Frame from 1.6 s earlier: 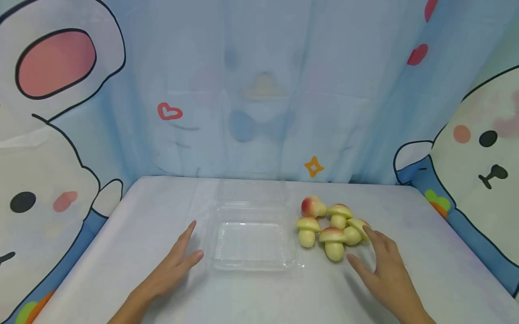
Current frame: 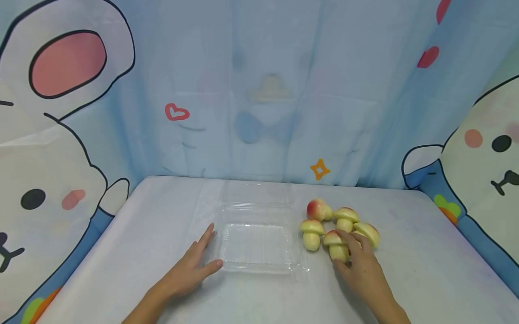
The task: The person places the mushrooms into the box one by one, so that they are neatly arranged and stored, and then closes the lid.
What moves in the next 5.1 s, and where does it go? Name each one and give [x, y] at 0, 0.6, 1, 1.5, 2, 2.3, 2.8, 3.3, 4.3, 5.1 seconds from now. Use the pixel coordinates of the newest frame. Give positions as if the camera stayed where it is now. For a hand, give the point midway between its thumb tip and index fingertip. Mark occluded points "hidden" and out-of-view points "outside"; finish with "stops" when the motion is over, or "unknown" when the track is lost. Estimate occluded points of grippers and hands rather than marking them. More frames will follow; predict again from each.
yellow toy mushroom with reddish cap: [337, 245] [340, 239] [339, 233] [328, 229] [308, 220] [300, 217] [285, 210] [271, 209] [240, 218] [235, 224]
right hand: [348, 242] [353, 237] [352, 232] [342, 227] [321, 220] [312, 217] [299, 210] [287, 209] [255, 217] [250, 221]

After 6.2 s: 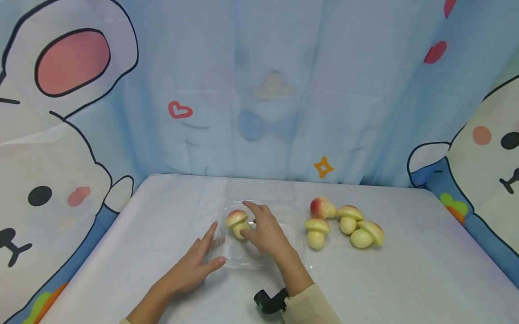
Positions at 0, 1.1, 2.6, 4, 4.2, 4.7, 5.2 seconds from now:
yellow toy mushroom with reddish cap: [316, 232] [316, 232] [316, 232] [320, 227] [321, 223] [322, 217] [308, 207]
right hand: [257, 215] [295, 198] [330, 220] [332, 218] [333, 215] [333, 208] [320, 200]

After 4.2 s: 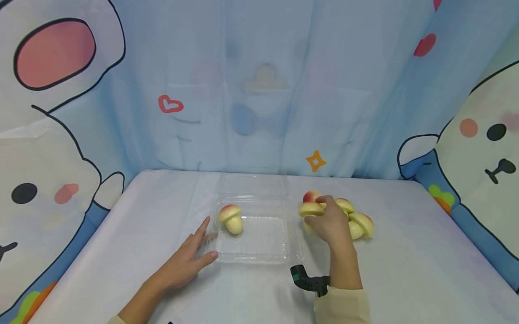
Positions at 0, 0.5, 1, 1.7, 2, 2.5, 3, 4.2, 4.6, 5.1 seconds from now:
yellow toy mushroom with reddish cap: [311, 215] [312, 209] [299, 200] [283, 200] [273, 201] [262, 208] [258, 211] [254, 216] stops
right hand: [326, 208] [326, 201] [313, 194] [297, 194] [287, 197] [275, 204] [271, 207] stops

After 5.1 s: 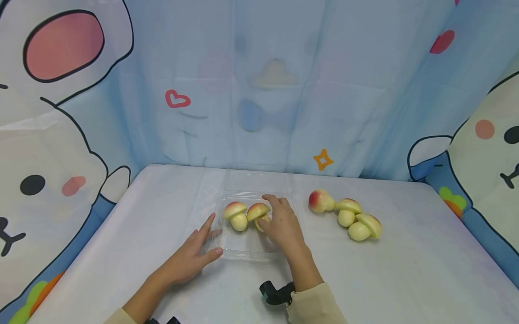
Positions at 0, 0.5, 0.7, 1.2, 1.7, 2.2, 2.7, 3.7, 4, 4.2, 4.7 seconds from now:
right hand: [276, 207] [280, 199] [283, 197] [300, 190] [317, 187] [330, 186] [341, 187] [371, 195] [382, 201] [382, 205] [374, 212]

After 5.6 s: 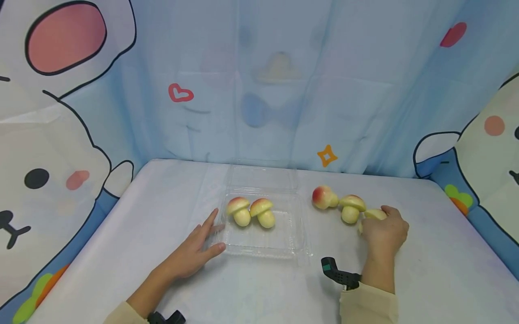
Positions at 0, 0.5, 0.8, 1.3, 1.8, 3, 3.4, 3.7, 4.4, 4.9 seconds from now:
yellow toy mushroom with reddish cap: [371, 221] [378, 217] [380, 214] [380, 211] [373, 206] [360, 200] [355, 198] [353, 196] [344, 196] [339, 195]
right hand: [388, 213] [393, 209] [395, 206] [395, 202] [385, 196] [369, 190] [364, 189] [360, 188] [350, 187] [345, 188]

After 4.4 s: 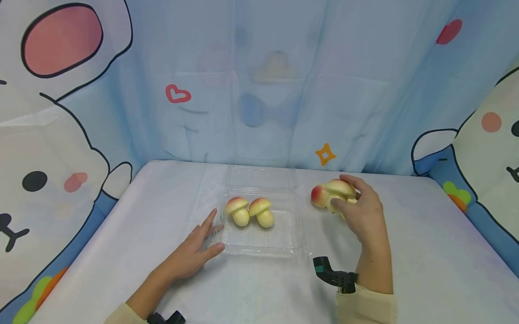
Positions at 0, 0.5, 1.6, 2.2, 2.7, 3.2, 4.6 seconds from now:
yellow toy mushroom with reddish cap: [338, 193] [332, 193] [318, 194] [307, 195] [296, 199] [290, 201] [282, 208]
right hand: [349, 186] [344, 186] [329, 187] [318, 189] [307, 193] [301, 195] [296, 204]

